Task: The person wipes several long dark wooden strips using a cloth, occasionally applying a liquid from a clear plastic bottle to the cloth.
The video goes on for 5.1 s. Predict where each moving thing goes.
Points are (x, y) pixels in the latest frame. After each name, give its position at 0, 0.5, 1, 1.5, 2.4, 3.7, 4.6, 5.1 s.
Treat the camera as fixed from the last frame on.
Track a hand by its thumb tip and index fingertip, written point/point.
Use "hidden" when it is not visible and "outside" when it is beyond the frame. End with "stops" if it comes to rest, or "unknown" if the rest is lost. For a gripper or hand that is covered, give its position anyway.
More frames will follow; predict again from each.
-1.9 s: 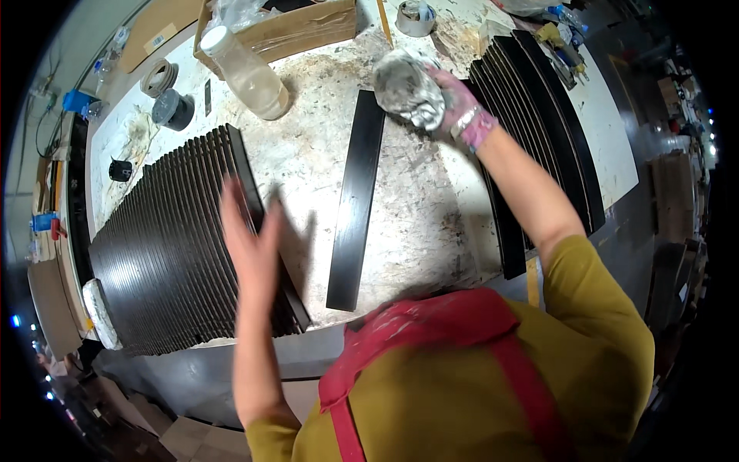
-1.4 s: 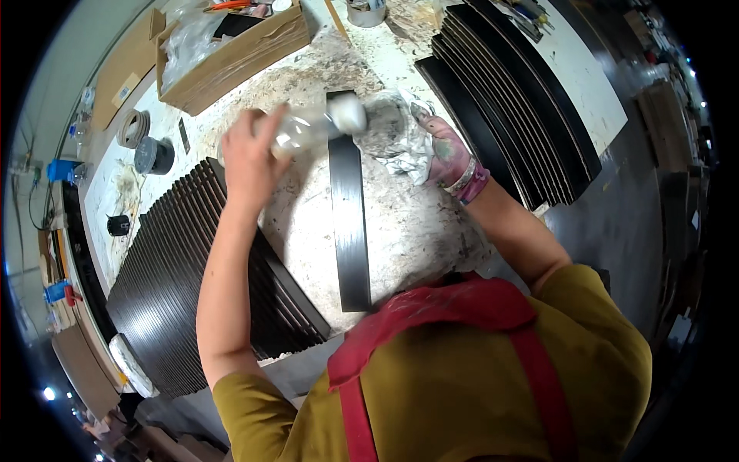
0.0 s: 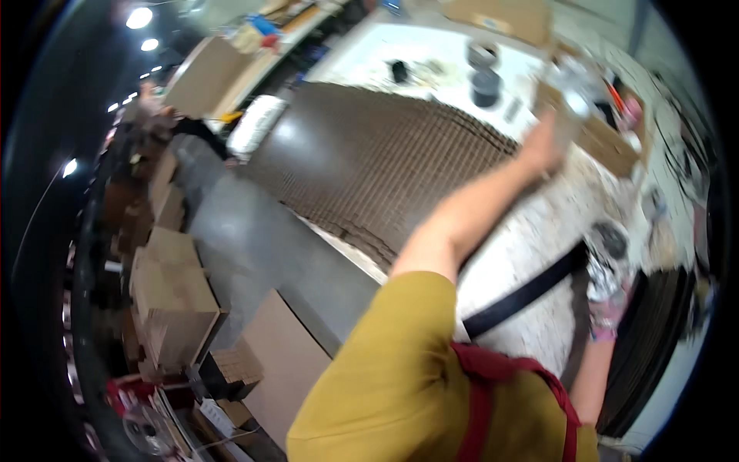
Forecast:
long dark wooden strip: (533, 291) (533, 291) (535, 273) (539, 273) (539, 274) (534, 273) stops
stained white cloth: (606, 259) (608, 280) (524, 277) (568, 244) (576, 241) (566, 241) (541, 251) (471, 316)
clear plastic bottle with white cap: (563, 129) (552, 154) stops
left hand: (564, 147)/(557, 113) (489, 329)/(496, 293) (473, 329)/(474, 301) (474, 330)/(477, 301) (477, 328)/(479, 299) (468, 332)/(466, 302) (476, 325)/(474, 297) (460, 317)/(476, 333)
right hand: (626, 265)/(611, 245) (614, 275)/(616, 262) (530, 283)/(531, 269) (555, 259)/(561, 247) (567, 254)/(572, 245) (569, 243)/(574, 229) (541, 260)/(547, 249) (511, 283)/(513, 270)

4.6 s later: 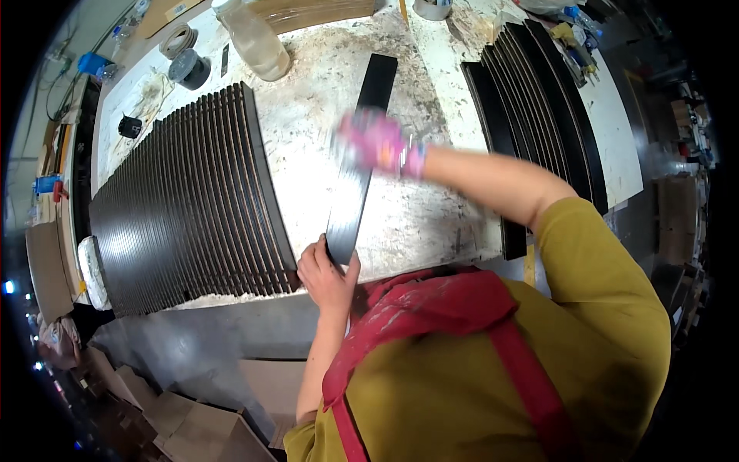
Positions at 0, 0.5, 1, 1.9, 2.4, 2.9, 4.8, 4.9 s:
long dark wooden strip: (359, 158) (348, 167) (341, 186) (340, 171) (346, 158) stops
stained white cloth: (345, 142) (329, 258) (330, 98) (371, 66) (350, 70) (342, 74) (362, 71) (358, 85)
left hand: (351, 254)/(322, 236) (323, 266)/(353, 263) (319, 286)/(346, 284) (333, 281)/(306, 272) (343, 265)/(318, 245) stops
right hand: (353, 149)/(349, 135) (335, 198)/(325, 186) (326, 125)/(323, 118) (359, 72)/(358, 57) (354, 90)/(346, 78) (349, 79)/(341, 69) (363, 93)/(359, 89) (366, 88)/(361, 85)

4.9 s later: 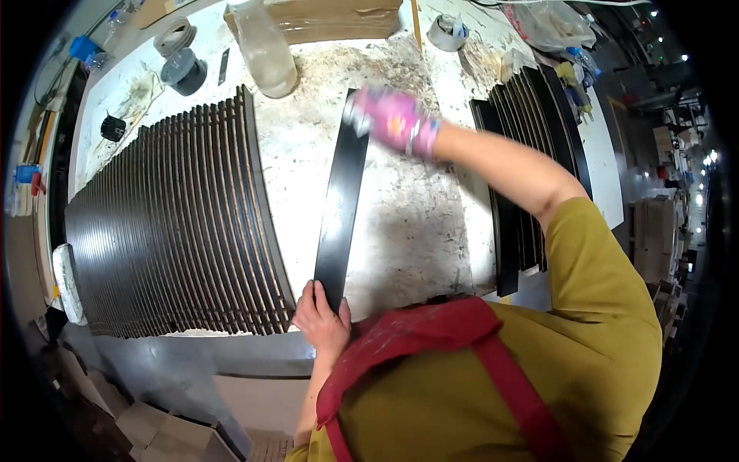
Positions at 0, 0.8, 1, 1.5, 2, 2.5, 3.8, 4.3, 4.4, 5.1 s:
long dark wooden strip: (344, 192) (347, 191) (335, 191) (341, 207) stops
stained white cloth: (358, 113) (390, 77) (414, 112) (435, 195) (455, 173) (418, 160) (348, 273) (352, 287) (365, 281) (456, 212)
clear plastic bottle with white cap: (266, 51) (266, 51) (266, 51) (266, 51) (348, 85) (333, 280) (230, 368) (232, 364) (237, 362) (364, 214)
left hand: (341, 301)/(316, 282) (349, 286)/(322, 270) (346, 297)/(322, 279) (247, 63)/(199, 58) (358, 107)/(342, 53) (345, 255)/(339, 216) (264, 329)/(252, 302) (265, 320)/(261, 304) (278, 314)/(275, 303) (338, 217)/(352, 161)
right hand: (367, 118)/(361, 113) (385, 73)/(379, 59) (430, 82)/(409, 83) (464, 182)/(438, 175) (482, 165)/(452, 152) (446, 154)/(410, 140) (369, 243)/(328, 251) (375, 254)/(330, 263) (386, 251)/(341, 259) (484, 177)/(451, 166)

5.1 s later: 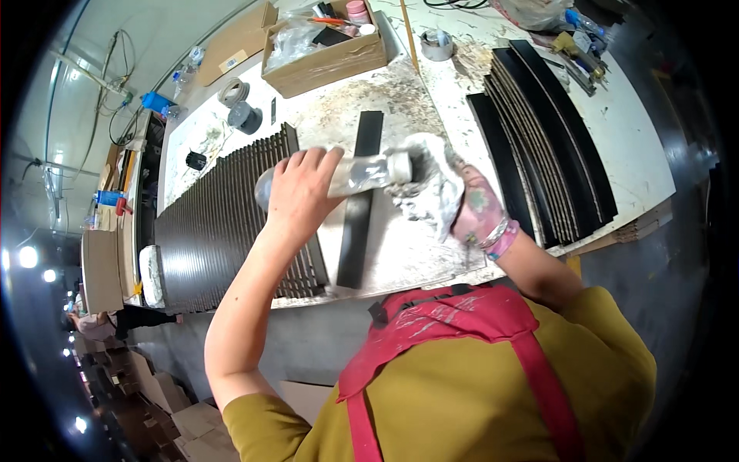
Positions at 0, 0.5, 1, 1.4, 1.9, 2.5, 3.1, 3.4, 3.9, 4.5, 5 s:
long dark wooden strip: (359, 199) (359, 199) (359, 199) (359, 198) (361, 199) (361, 197) (371, 205) (348, 193) (375, 217) (364, 251) (368, 249)
stained white cloth: (428, 182) (440, 157) (376, 141) (364, 154) (357, 167) (374, 108) (376, 198) (409, 241) (398, 241) (362, 238) (355, 214)
clear plastic bottle with white cap: (331, 179) (294, 93) (292, 104) stops
left hand: (339, 194)/(337, 154) (306, 92)/(288, 87) (374, 270)/(343, 240) (366, 276)/(342, 257) (368, 282)/(346, 263) (368, 274)/(350, 256) (387, 264)/(344, 248) (370, 263)/(329, 241) (356, 257)/(386, 255) (340, 288)/(374, 279) (354, 285)/(383, 274)
right hand: (450, 150)/(413, 146) (462, 140)/(440, 131) (373, 143)/(373, 124) (362, 170)/(367, 165) (353, 177)/(357, 171) (372, 116)/(371, 114) (368, 201)/(363, 189) (396, 236)/(395, 233) (413, 257)/(403, 232) (373, 238)/(349, 228) (360, 220)/(352, 208)

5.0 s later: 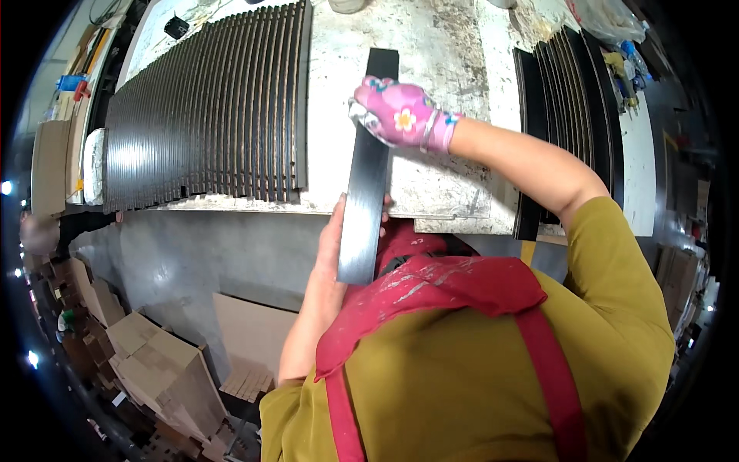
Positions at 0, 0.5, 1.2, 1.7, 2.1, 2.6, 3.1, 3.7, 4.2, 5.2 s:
long dark wooden strip: (369, 159) (370, 166) (377, 161) (384, 156) (374, 151) (380, 154) (510, 103) (523, 120) hidden hidden
stained white cloth: (366, 114) (373, 84) (377, 82) (387, 114) (376, 83) (410, 160) (518, 227) (536, 219) (536, 187) (428, 84)
left hand: (341, 199)/(376, 194) (347, 180)/(371, 179) (370, 158)/(388, 165) (366, 179)/(400, 196) (344, 178)/(391, 192) (382, 198)/(395, 190) (503, 137)/(494, 128) (517, 161)/(495, 151) (465, 138)/(471, 141) (339, 190)/(329, 160)
right hand: (371, 123)/(365, 106) (375, 87)/(373, 70) (380, 90)/(376, 70) (390, 125)/(367, 93) (372, 84)/(364, 73) (410, 170)/(392, 138) (516, 237)/(514, 207) (539, 221)/(537, 199) (549, 171)/(535, 148) (435, 62)/(418, 62)

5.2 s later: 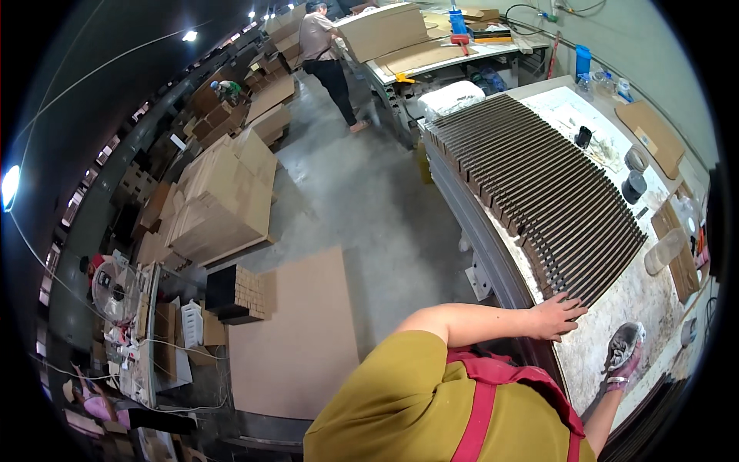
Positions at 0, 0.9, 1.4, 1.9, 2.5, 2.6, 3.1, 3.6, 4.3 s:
stained white cloth: (624, 346) (630, 319) stops
left hand: (556, 343)/(577, 326) (564, 322)/(583, 304) (569, 325)/(585, 303) (571, 324)/(581, 307) (574, 314)/(581, 302) (574, 312)/(580, 301) (574, 317)/(582, 299) (584, 306)/(584, 290) (584, 297)/(589, 289)
right hand: (639, 340)/(633, 330) (644, 311)/(637, 302) stops

